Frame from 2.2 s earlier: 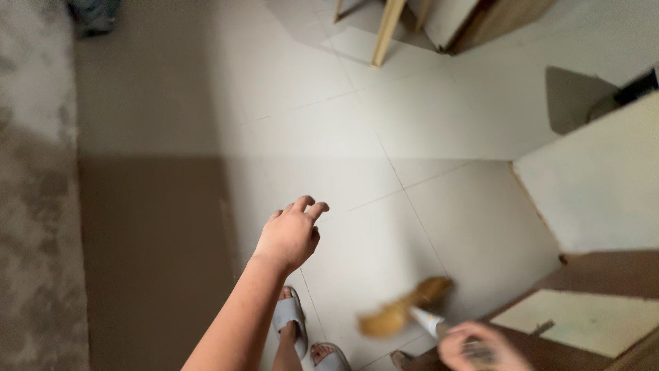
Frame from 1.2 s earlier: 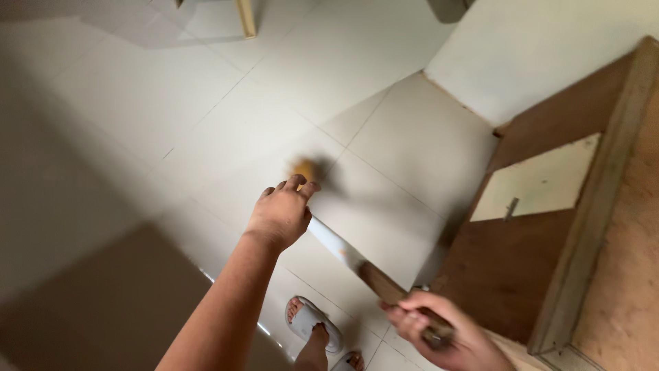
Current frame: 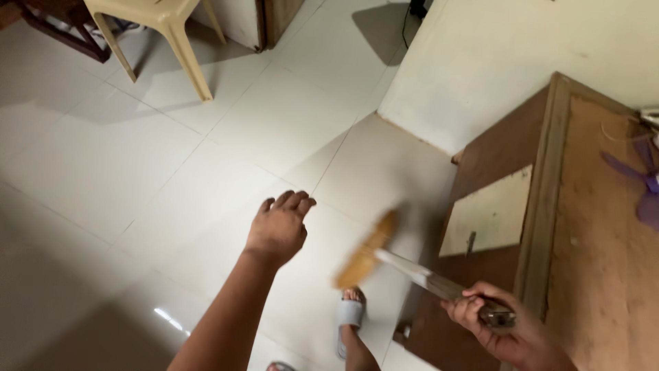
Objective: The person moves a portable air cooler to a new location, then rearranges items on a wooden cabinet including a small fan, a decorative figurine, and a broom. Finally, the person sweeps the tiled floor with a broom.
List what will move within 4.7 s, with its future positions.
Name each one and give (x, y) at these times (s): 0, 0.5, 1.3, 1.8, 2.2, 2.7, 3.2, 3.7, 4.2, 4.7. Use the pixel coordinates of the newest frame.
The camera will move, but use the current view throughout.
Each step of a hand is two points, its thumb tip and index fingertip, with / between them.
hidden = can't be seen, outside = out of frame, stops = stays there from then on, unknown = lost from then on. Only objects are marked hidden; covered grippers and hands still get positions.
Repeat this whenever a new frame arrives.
straw broom with white and brown handle: (396, 263) (337, 207) (444, 127) (287, 156) (287, 77) (371, 57) (260, 59) (372, 110) (306, 133) (289, 9)
left hand: (295, 226)/(308, 202) (311, 170)/(315, 150) (328, 118)/(332, 104) (271, 87)/(275, 73) (262, 46)/(264, 33) (277, 45)/(270, 30) (279, 78)/(265, 67) (308, 120)/(290, 109) (307, 119)/(285, 110) (276, 9)/outside
right hand: (476, 287)/(450, 297) (319, 246)/(319, 247) (447, 161)/(451, 168) (286, 160)/(284, 168) (372, 61)/(358, 78) (356, 92)/(359, 94) (323, 51)/(318, 64) (391, 45)/(391, 55) (306, 103)/(307, 100) outside/(342, 2)

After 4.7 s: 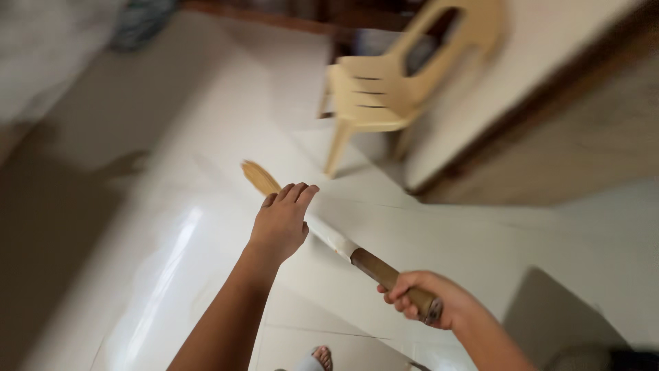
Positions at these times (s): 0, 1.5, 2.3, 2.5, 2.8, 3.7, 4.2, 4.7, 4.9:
straw broom with white and brown handle: (324, 233) outside outside outside outside outside outside outside outside
left hand: (301, 224)/(315, 190) outside outside outside outside outside outside outside outside
right hand: (396, 289)/(384, 291) outside outside outside outside outside outside outside outside

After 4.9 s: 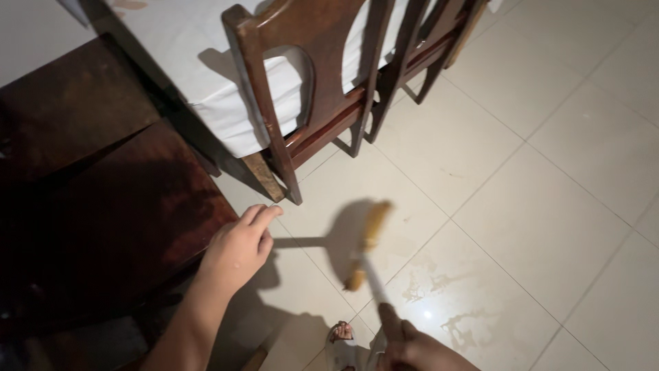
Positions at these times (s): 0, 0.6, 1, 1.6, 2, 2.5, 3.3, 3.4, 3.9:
straw broom with white and brown handle: (371, 273) (321, 269) (402, 270) (307, 255) (356, 256) (281, 237) (331, 246) (308, 244) (419, 274)
left hand: (267, 233)/(277, 210) (292, 249)/(303, 230) (301, 220)/(313, 203) (287, 242)/(299, 223) (283, 237)/(297, 211) (274, 261)/(284, 236) (281, 245)/(290, 223) (289, 245)/(299, 222) (335, 220)/(347, 204)
right hand: (389, 344)/(384, 323) (395, 304)/(392, 310) (420, 345)/(417, 325) (386, 282)/(371, 291) (404, 301)/(396, 309) (283, 293)/(286, 301) (347, 329)/(349, 335) (331, 320)/(332, 323) (457, 344)/(451, 341)

